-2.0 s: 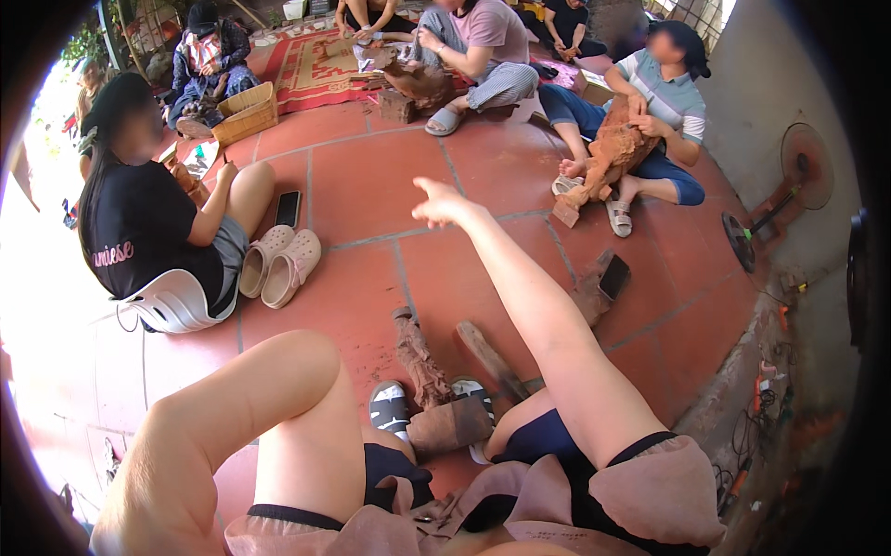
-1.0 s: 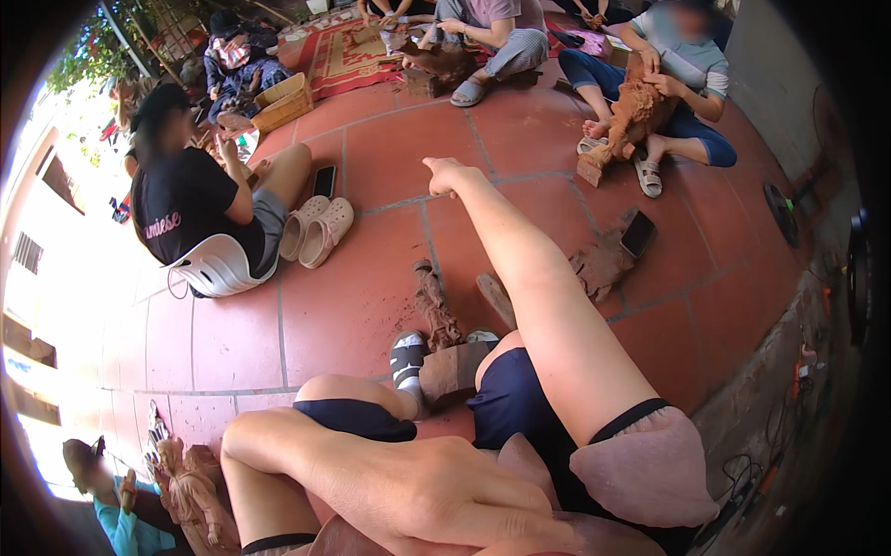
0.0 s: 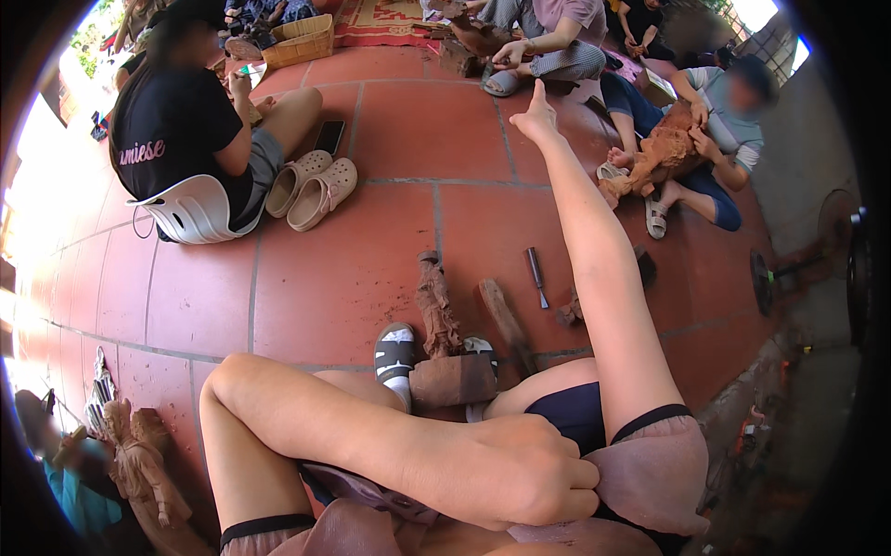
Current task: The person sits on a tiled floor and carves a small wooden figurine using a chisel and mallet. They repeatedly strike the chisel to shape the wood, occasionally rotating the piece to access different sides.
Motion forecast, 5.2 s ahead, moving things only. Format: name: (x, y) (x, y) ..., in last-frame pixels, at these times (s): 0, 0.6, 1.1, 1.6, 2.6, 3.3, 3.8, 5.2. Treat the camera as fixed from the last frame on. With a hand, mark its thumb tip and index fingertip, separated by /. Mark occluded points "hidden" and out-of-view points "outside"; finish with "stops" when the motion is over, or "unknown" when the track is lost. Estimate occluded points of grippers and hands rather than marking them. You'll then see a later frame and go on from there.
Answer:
small dark wooden figurine on a block base: (443, 334) (443, 334) (443, 334) (443, 334) (443, 334) (443, 334) (443, 334) (428, 363)
flat dark steel chisel: hidden (530, 102) (484, 191) (456, 297) (460, 244) (446, 255) (445, 247) (559, 342)
left hand: (545, 517)/(555, 498) (534, 443)/(558, 417) (525, 522)/(527, 512) (462, 271)/(466, 261) (464, 249)/(466, 242) (448, 247)/(452, 241) (449, 242)/(449, 238) (442, 388)/(432, 341)
right hand: (517, 119)/(539, 86) (525, 113)/(518, 115) (508, 207)/(506, 215) (464, 281)/(465, 276) (450, 270)/(454, 263) (444, 283)/(437, 267) (439, 280)/(439, 269) (521, 366)/(522, 359)

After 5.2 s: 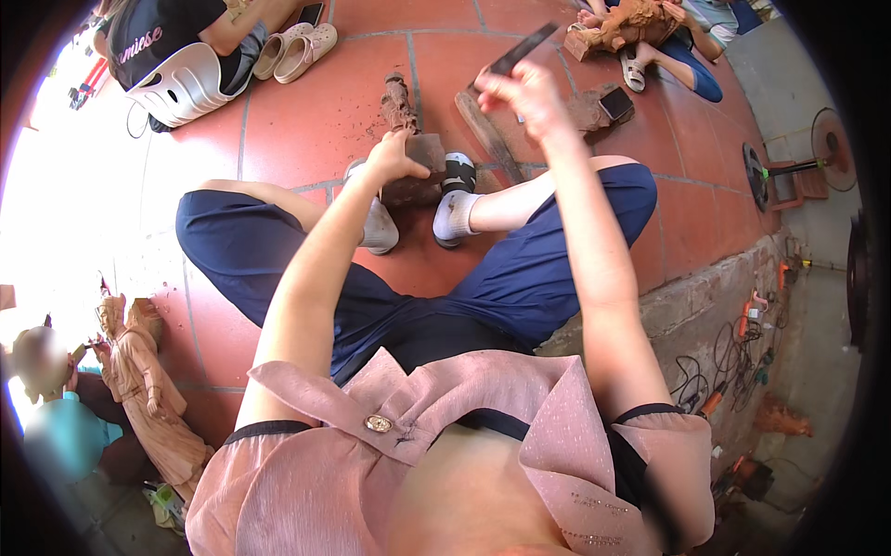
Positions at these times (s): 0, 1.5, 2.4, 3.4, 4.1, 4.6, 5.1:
small dark wooden figurine on a block base: (405, 133) (395, 114) (395, 114) (395, 114) (396, 132) stops
flat dark steel chisel: (512, 58) (412, 131) (418, 100) (421, 143) (447, 124) (429, 139) (423, 143)
left hand: (423, 172)/(411, 132) (414, 130)/(417, 125) (407, 97)/(405, 84) (420, 145)/(418, 135) (387, 182)/(373, 173) (398, 185)/(384, 175) (400, 186)/(386, 175)
right hand: (483, 82)/(484, 83) (409, 165)/(410, 153) (411, 129)/(418, 128) (426, 153)/(419, 150) (429, 141)/(433, 141) (415, 141)/(417, 137) (416, 150)/(417, 146)

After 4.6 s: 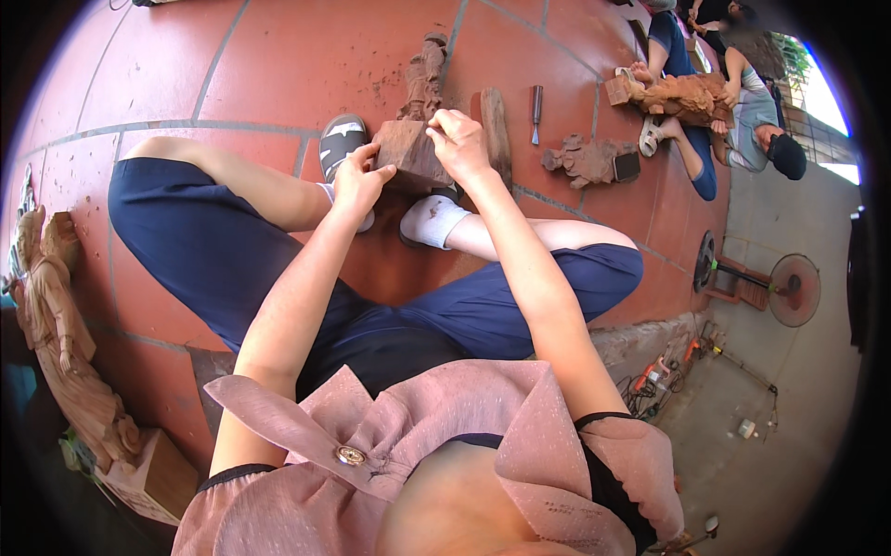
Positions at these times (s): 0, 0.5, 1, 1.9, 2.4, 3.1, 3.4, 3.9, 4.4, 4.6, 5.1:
small dark wooden figurine on a block base: (418, 117) (417, 115) (418, 114) (418, 114) (421, 117) (421, 141) stops
flat dark steel chisel: (448, 132) (443, 138) (442, 139) (438, 139) (505, 130) (470, 109) (460, 120) (454, 120) (452, 114) (458, 115) (452, 105)
left hand: (390, 167)/(375, 145) (391, 168)/(377, 146) (389, 169)/(377, 146) (393, 167)/(379, 145) (393, 166)/(380, 143) (445, 134)/(454, 119) (470, 124)/(473, 99) (455, 117)/(451, 108) (453, 114)/(451, 102) (458, 116)/(461, 103) (447, 107)/(447, 95)
right hand: (432, 128)/(437, 124) (430, 141)/(434, 138) (431, 140)/(434, 138) (420, 142)/(426, 141) (459, 136)/(462, 132) (436, 131)/(433, 126) (423, 156)/(429, 142) (422, 153)/(426, 138) (426, 150)/(431, 137) (425, 145)/(429, 132) (422, 139)/(428, 126)

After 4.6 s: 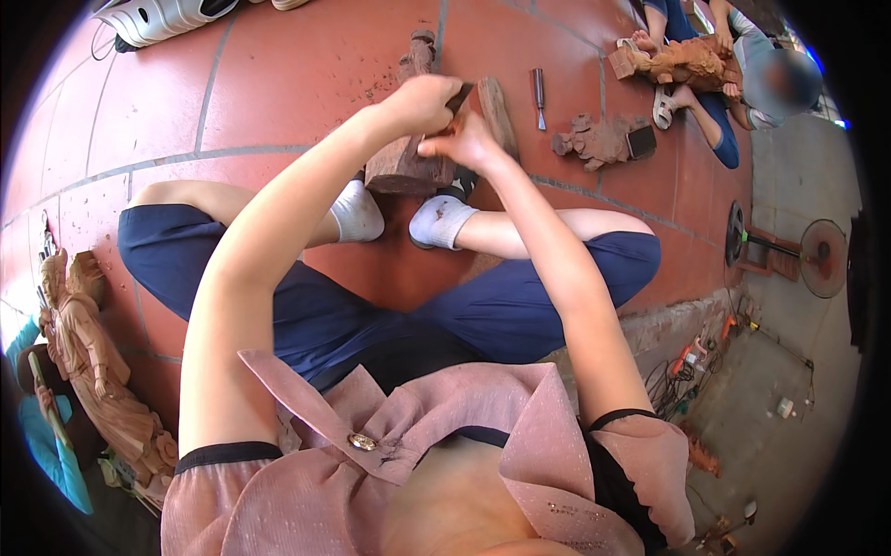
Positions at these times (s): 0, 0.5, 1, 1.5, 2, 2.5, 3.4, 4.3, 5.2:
small dark wooden figurine on a block base: (411, 142) (411, 142) (421, 117) (414, 118) (414, 122) (409, 130) (403, 124) (412, 125) (412, 124)
flat dark steel chisel: (448, 111) (440, 102) (514, 72) (663, 58) (564, 22) (478, 30) (456, 115) (473, 129) (474, 121)
left hand: (447, 113)/(448, 99) (434, 105)/(433, 93) (410, 179)/(416, 134) (381, 191)/(397, 117) (371, 201)/(393, 136) (365, 126)/(367, 108) (404, 109)/(397, 110) (399, 120)/(406, 122) (401, 118)/(399, 130)
right hand: (420, 146)/(424, 132) (416, 141)/(421, 126) (484, 80)/(484, 83) (637, 63)/(626, 53) (546, 37)/(538, 31) (467, 37)/(465, 36) (443, 120)/(431, 128) (461, 139)/(452, 151) (461, 132)/(454, 143)

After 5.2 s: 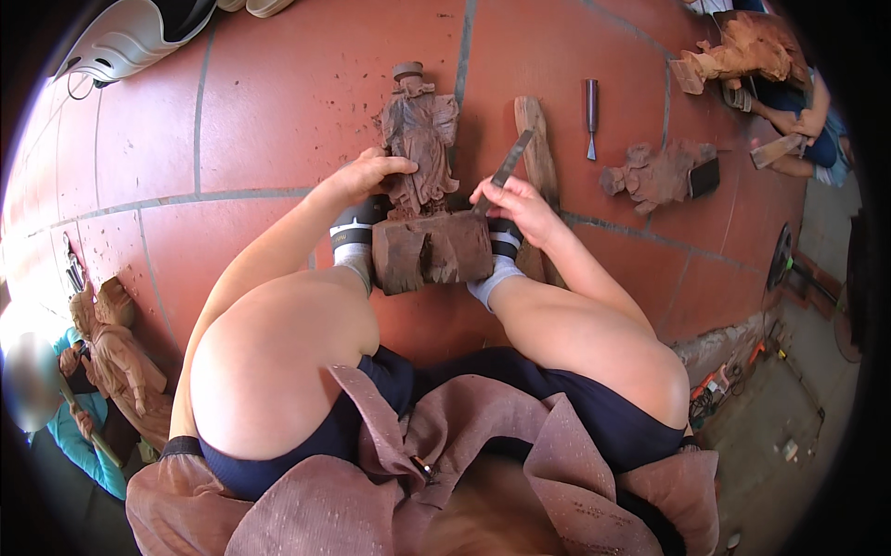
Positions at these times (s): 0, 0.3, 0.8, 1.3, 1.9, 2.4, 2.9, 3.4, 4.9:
flat dark steel chisel: (505, 170) (484, 89) (438, 59) (428, 113) (445, 114) (429, 136) (423, 158) (419, 135) (425, 107)
left hand: (415, 160)/(416, 167) (395, 96)/(395, 93) (432, 64)/(437, 53) (426, 114)/(435, 102) (439, 120)/(438, 110) (427, 152)/(423, 138) (415, 169)/(409, 160) (414, 145)/(421, 131) (424, 115)/(433, 103)
right hand: (488, 186)/(479, 195) (458, 126)/(455, 119) (428, 101)/(424, 92) (422, 159)/(429, 143) (428, 145)/(425, 140) (427, 160)/(429, 153) (425, 172)/(418, 162) (424, 164)/(431, 153) (425, 146)/(434, 138)

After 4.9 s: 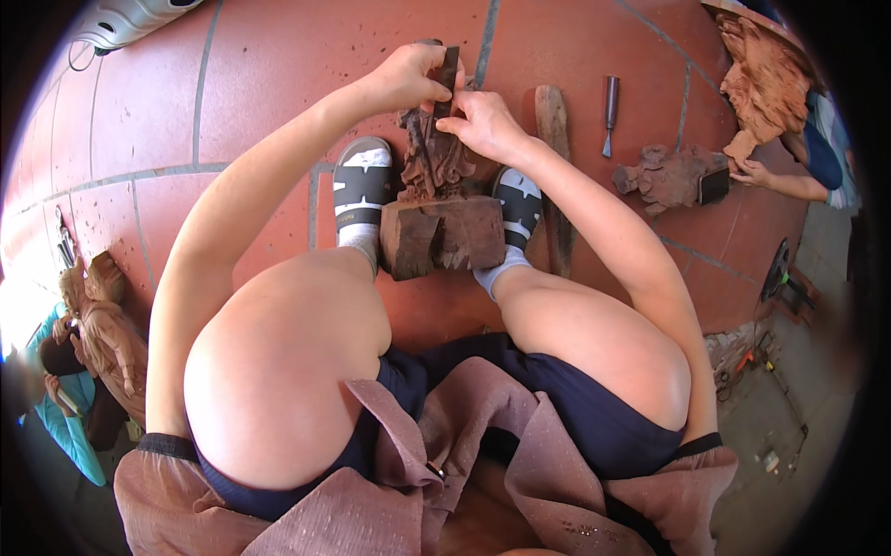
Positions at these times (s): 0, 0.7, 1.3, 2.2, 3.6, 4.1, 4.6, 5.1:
flat dark steel chisel: (445, 86) (444, 90) (433, 91) (446, 75) (435, 67) (492, 35) (533, 75) (541, 108)
left hand: (445, 94)/(455, 83) (439, 91)/(452, 82) (431, 92)/(443, 82) (466, 68)/(444, 74) (448, 56)/(439, 68) (440, 32)/(438, 18) (419, 111)/(399, 101) (421, 108)/(409, 108)
right hand: (442, 126)/(451, 119) (436, 135)/(443, 123) (435, 134)/(447, 124) (433, 115)/(434, 100) (434, 109)/(435, 95) (463, 70)/(464, 71) (501, 89)/(504, 89) (512, 117)/(514, 121)

